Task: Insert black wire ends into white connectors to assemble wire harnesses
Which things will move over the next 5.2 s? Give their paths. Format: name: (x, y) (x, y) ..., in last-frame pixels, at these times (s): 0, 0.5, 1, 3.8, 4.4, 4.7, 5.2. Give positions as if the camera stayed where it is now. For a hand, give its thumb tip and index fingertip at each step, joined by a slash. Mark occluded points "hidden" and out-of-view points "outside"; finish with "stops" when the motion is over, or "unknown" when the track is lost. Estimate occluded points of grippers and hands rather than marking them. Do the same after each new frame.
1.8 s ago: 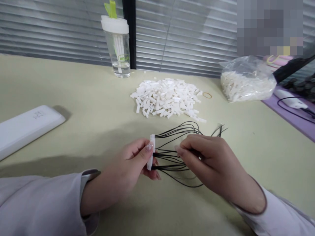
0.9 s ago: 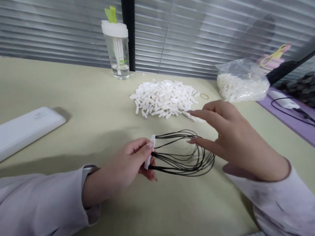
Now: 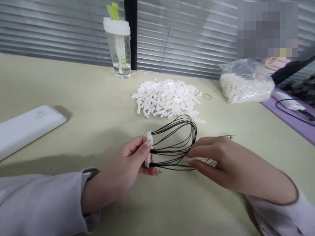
black wire harness with white connectors: (173, 147) (173, 151) (174, 147) (189, 163) (178, 159) (175, 161) (172, 161)
left hand: (155, 142)/(154, 150) (155, 142)/(151, 161) (153, 142)/(151, 159) (164, 158)/(160, 169) (158, 143)/(153, 161) (158, 144)/(153, 163) (160, 145)/(154, 165)
right hand: (194, 163)/(195, 168) (179, 169)/(179, 178) (178, 167)/(181, 176) (207, 148)/(201, 138) (187, 149)/(182, 151) (179, 154)/(175, 155) (177, 156)/(170, 159)

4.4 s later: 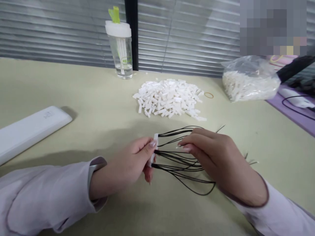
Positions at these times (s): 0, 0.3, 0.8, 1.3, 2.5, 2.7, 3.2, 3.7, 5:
black wire harness with white connectors: (177, 156) (174, 158) (171, 158) (169, 163) (171, 142) (172, 143) (171, 143) (175, 144) (176, 150)
left hand: (158, 140)/(154, 158) (158, 142)/(153, 160) (160, 142)/(154, 161) (161, 146)/(154, 163) (151, 134)/(150, 151) (152, 135)/(150, 153) (153, 136)/(150, 153) (154, 137)/(152, 153) (156, 140)/(153, 155)
right hand: (186, 146)/(181, 148) (179, 151)/(175, 152) (176, 153)/(170, 156) (173, 158)/(170, 159) (192, 167)/(189, 168) (176, 166)/(172, 167) (188, 155)/(193, 163) unknown

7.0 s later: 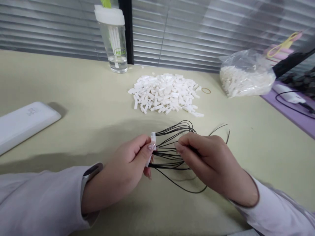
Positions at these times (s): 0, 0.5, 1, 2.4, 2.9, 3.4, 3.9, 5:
black wire harness with white connectors: (171, 153) (168, 161) (174, 152) (170, 136) (167, 129) (174, 145) (176, 155) (175, 156)
left hand: (156, 143)/(151, 157) (156, 146)/(151, 161) (159, 143)/(151, 159) (148, 132)/(147, 142) (143, 131)/(143, 137) (154, 139)/(151, 154) (157, 161)/(154, 163) (154, 162)/(154, 163)
right hand: (180, 149)/(187, 158) (168, 153)/(168, 156) (190, 127)/(185, 111) (209, 141)/(200, 137) (230, 115)/(229, 107) (205, 137)/(202, 133) (183, 154)/(178, 157) (179, 158)/(176, 158)

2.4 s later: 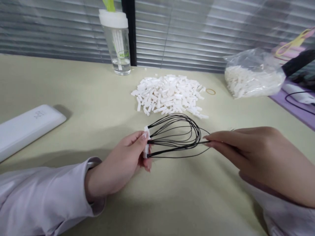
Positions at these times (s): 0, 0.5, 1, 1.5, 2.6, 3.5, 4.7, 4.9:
black wire harness with white connectors: (173, 138) (170, 131) (178, 148) (179, 159) (179, 160) (170, 164) (177, 160) (176, 160)
left hand: (151, 135)/(150, 145) (146, 133)/(147, 140) (157, 142)/(154, 157) (160, 164)/(157, 166) (157, 165)/(157, 166) (139, 173)/(147, 175) (162, 149)/(157, 165) (162, 149)/(158, 165)
right hand: (214, 144)/(205, 140) (237, 117)/(235, 109) (210, 141)/(207, 136) (187, 158)/(182, 160) (183, 161)/(180, 162) (174, 160)/(171, 163) (186, 156)/(184, 156) (185, 156)/(185, 157)

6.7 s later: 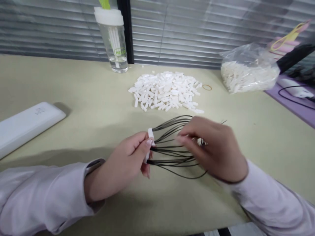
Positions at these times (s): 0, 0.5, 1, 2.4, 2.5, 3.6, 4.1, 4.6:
black wire harness with white connectors: (172, 148) (163, 126) (168, 135) (171, 160) (170, 161) (122, 89) (35, 90) (62, 76)
left hand: (154, 140)/(151, 152) (143, 127)/(143, 134) (149, 131)/(148, 144) (156, 147)/(155, 159) (157, 147)/(155, 160) (47, 73)/(48, 75) (65, 76)/(72, 72) (112, 89)/(122, 85)
right hand: (182, 137)/(184, 141) (209, 133)/(211, 136) (238, 133)/(225, 133) (169, 153)/(170, 160) (165, 156)/(168, 164) (170, 86)/(167, 85) unknown

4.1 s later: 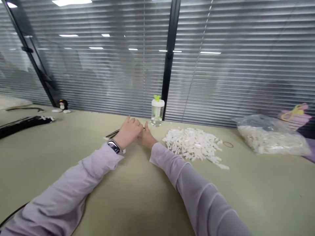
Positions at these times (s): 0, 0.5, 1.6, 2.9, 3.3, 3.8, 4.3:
black wire harness with white connectors: (114, 133) (126, 126) stops
left hand: (137, 130)/(140, 128) (160, 140)/(164, 138) (166, 157)/(170, 152) unknown

